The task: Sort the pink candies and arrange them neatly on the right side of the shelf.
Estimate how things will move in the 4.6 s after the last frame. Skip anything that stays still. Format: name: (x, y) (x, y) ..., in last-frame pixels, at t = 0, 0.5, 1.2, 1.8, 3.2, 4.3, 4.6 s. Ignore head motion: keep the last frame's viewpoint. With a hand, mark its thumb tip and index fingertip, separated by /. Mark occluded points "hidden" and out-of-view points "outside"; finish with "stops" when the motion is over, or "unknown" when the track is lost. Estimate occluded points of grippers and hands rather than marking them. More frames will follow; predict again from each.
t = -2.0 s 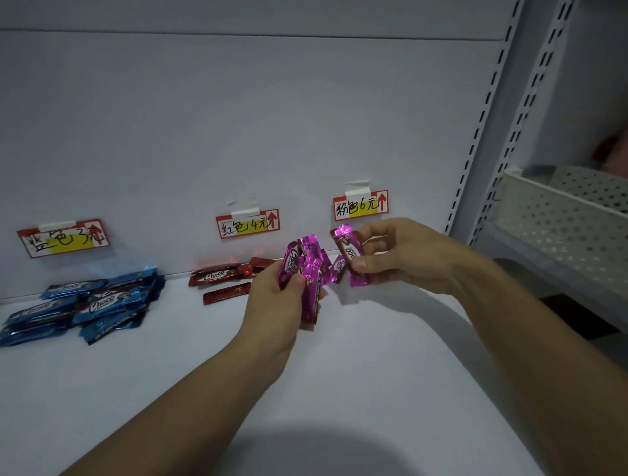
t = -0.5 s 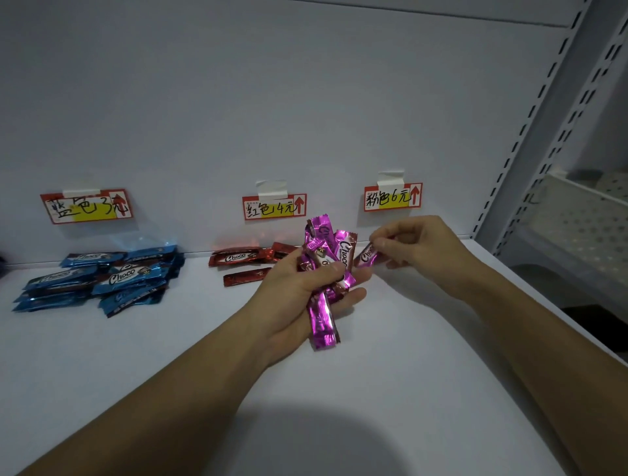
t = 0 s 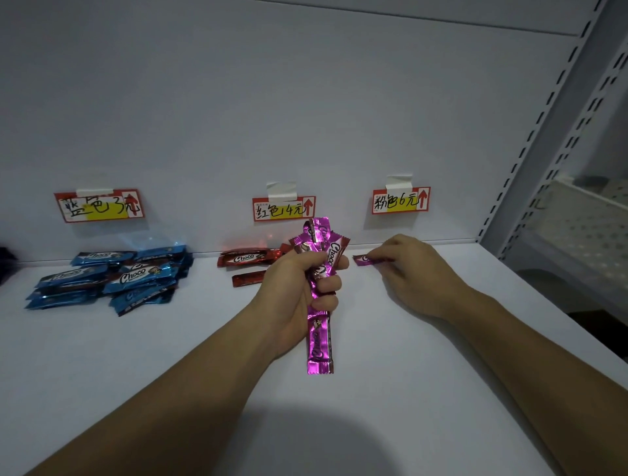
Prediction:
bunch of pink candies: (318, 275) (302, 265) (326, 251) (328, 249) (346, 267) (314, 246) (322, 247)
pink Choco candy: hidden hidden (418, 239) (405, 249) stops
pink Choco candy: hidden hidden hidden hidden (397, 217) (364, 263) (367, 261)
left hand: (327, 259)/(342, 258) (304, 241)/(320, 241) (338, 259)/(349, 241) (339, 271)/(348, 257) (354, 268)/(365, 262) (320, 266)/(327, 263) (327, 267)/(337, 269)
right hand: (378, 261)/(363, 254) (340, 267)/(338, 254) (411, 247)/(406, 226) (411, 253)/(398, 245) (411, 211)/(410, 210) (379, 271)/(369, 263) (376, 255)/(368, 247)

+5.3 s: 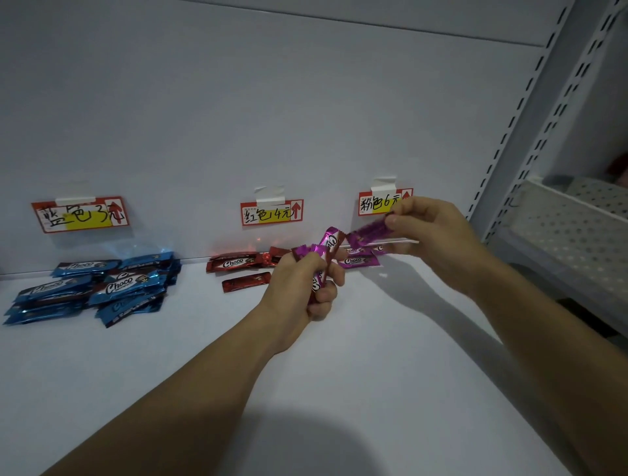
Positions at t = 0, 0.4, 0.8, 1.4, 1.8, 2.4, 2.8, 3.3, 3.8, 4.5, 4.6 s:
bunch of pink candies: (322, 257) (329, 259) (327, 257) (332, 263) (336, 262) (316, 251) (315, 252) (316, 254) (341, 275) (370, 301) (370, 302)
pink Choco candy: (370, 233) (386, 250) (399, 264) (388, 258) hidden hidden hidden hidden hidden (396, 258) (396, 258)
pink Choco candy: hidden hidden hidden hidden (360, 267) (367, 282) (358, 277) (354, 273) (378, 273) stops
pink Choco candy: hidden hidden hidden hidden hidden hidden hidden hidden (364, 254) (427, 270) (420, 275)
left hand: (325, 266)/(346, 264) (331, 278)/(352, 250) (327, 275)/(348, 251) (331, 260)/(349, 266) (346, 260)/(357, 260) (317, 259)/(339, 250) (313, 268)/(338, 252) (315, 266)/(338, 252) (337, 272)/(361, 262) (365, 301)/(375, 275) (366, 303)/(375, 275)
right hand: (387, 222)/(387, 221) (400, 246)/(396, 244) (400, 270)/(404, 267) (400, 267)/(392, 258) (360, 263)/(361, 238) (390, 288)/(370, 285) (373, 289)/(360, 275) (372, 288)/(360, 270) (383, 248)/(377, 234) (437, 260)/(423, 265) (425, 267)/(417, 269)

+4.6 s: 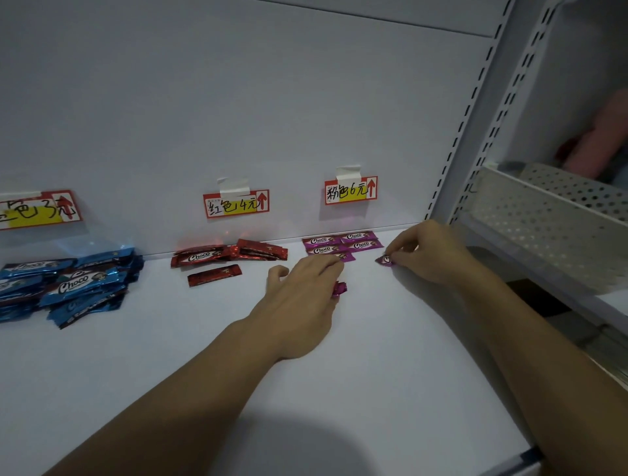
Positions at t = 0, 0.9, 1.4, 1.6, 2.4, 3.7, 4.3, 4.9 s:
bunch of pink candies: (339, 289) (338, 289) (335, 273) (322, 255) (286, 237) (284, 242) (292, 245) (310, 265)
pink Choco candy: (386, 260) (362, 255) (368, 253) stops
pink Choco candy: hidden hidden hidden hidden (349, 225) (332, 271) (335, 268) (352, 268)
left hand: (334, 289)/(343, 263) (334, 288)/(343, 268) (338, 273)/(346, 257) (329, 256)/(333, 255) (293, 232)/(314, 256) (289, 249)/(313, 249) (292, 248)/(316, 243) (320, 259)/(332, 265)
right hand: (391, 252)/(384, 255) (360, 252)/(363, 245) (397, 216)/(392, 223) (386, 234)/(379, 239) (361, 240)/(368, 228) (347, 270)/(337, 264) (349, 252)/(342, 249) (397, 239)/(390, 233)

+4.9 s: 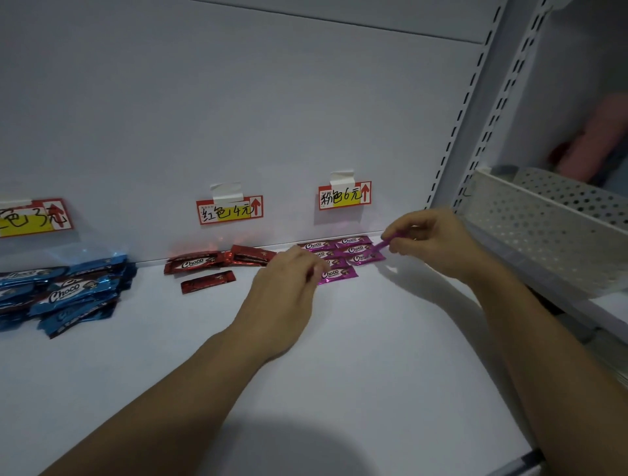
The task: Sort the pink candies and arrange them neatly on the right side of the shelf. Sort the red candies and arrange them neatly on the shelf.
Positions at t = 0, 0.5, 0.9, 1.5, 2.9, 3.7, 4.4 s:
bunch of pink candies: (304, 271) (319, 286) (331, 299) (331, 299) hidden hidden hidden
pink Choco candy: (387, 241) (375, 273) (369, 269) (368, 268) hidden hidden hidden
pink Choco candy: hidden hidden hidden hidden (346, 302) (337, 288) (340, 288)
left hand: (314, 265)/(327, 270) (335, 292)/(345, 275) (335, 294)/(345, 277) (334, 293)/(346, 279) (299, 286)/(304, 276) (297, 284)/(303, 275) (260, 256)/(262, 247)
right hand: (392, 244)/(384, 238) (385, 276)/(380, 271) (380, 271)/(377, 269) (376, 266)/(374, 264) (356, 304)/(348, 296) (347, 290)/(343, 282) (325, 252)/(323, 247)

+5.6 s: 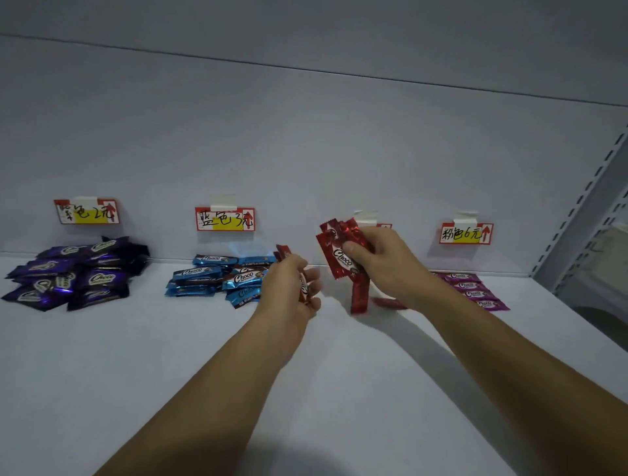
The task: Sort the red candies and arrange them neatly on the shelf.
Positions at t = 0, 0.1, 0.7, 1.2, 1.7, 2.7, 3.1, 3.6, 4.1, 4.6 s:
bunch of red candies: (344, 251) (332, 272) (331, 275) (313, 284) (370, 320) (269, 258) (278, 258) (305, 276) (304, 269) (286, 256)
red Choco candy: (390, 303) (390, 303) (390, 303) (386, 309) (381, 283) (328, 272) stops
red Choco candy: (360, 292) (348, 318) (360, 339) (360, 339) hidden hidden hidden hidden hidden hidden
red Choco candy: hidden hidden hidden hidden hidden (285, 243) (308, 251) (369, 272) (353, 273) hidden
left hand: (308, 265)/(310, 260) (320, 248)/(338, 256) (331, 266)/(341, 262) (333, 277)/(335, 265) (368, 323)/(356, 308) (285, 246)/(286, 250) (305, 258)/(302, 264) (331, 279)/(328, 272) (321, 257)/(330, 262) (303, 248)/(300, 248)
right hand: (346, 244)/(345, 258) (333, 258)/(331, 269) (335, 279)/(356, 266) (384, 308)/(368, 298) (385, 271)/(375, 265) (337, 298)/(330, 282) (334, 255)/(329, 243) (379, 272)/(370, 271) (362, 278)/(358, 269) (344, 282)/(335, 267)

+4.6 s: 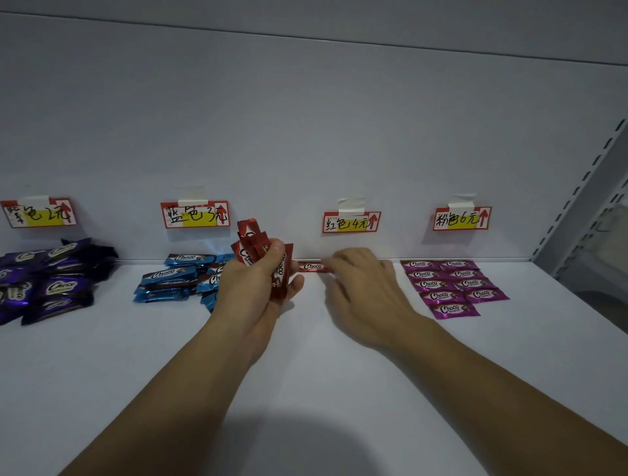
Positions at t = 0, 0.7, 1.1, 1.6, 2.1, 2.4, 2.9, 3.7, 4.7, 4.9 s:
bunch of red candies: (262, 253) (265, 253) (239, 242) (242, 238) (238, 234) (260, 240) (300, 256) (330, 294) (310, 264) (329, 283)
red Choco candy: (283, 270) (298, 274) (324, 285) (312, 279) (308, 278) (310, 277) (327, 277) (327, 277) (327, 277) hidden
red Choco candy: hidden hidden hidden hidden (255, 232) (272, 245) (385, 266) (350, 282) (354, 277) hidden
left hand: (282, 243)/(280, 243) (300, 250)/(297, 250) (269, 242)/(264, 248) (261, 230)/(266, 226) (252, 220)/(258, 231) (268, 243)/(266, 246) (304, 261)/(311, 259) (328, 298)/(339, 281) (324, 270)/(326, 268) (357, 306)/(354, 302)
right hand: (331, 277)/(321, 261) (301, 280)/(315, 262) (334, 281)/(329, 272) (321, 295)/(313, 278) (319, 298)/(309, 276) (319, 288)/(308, 267) (373, 271)/(369, 264) (365, 287)/(357, 291) (363, 256)/(355, 243) (340, 278)/(343, 255)

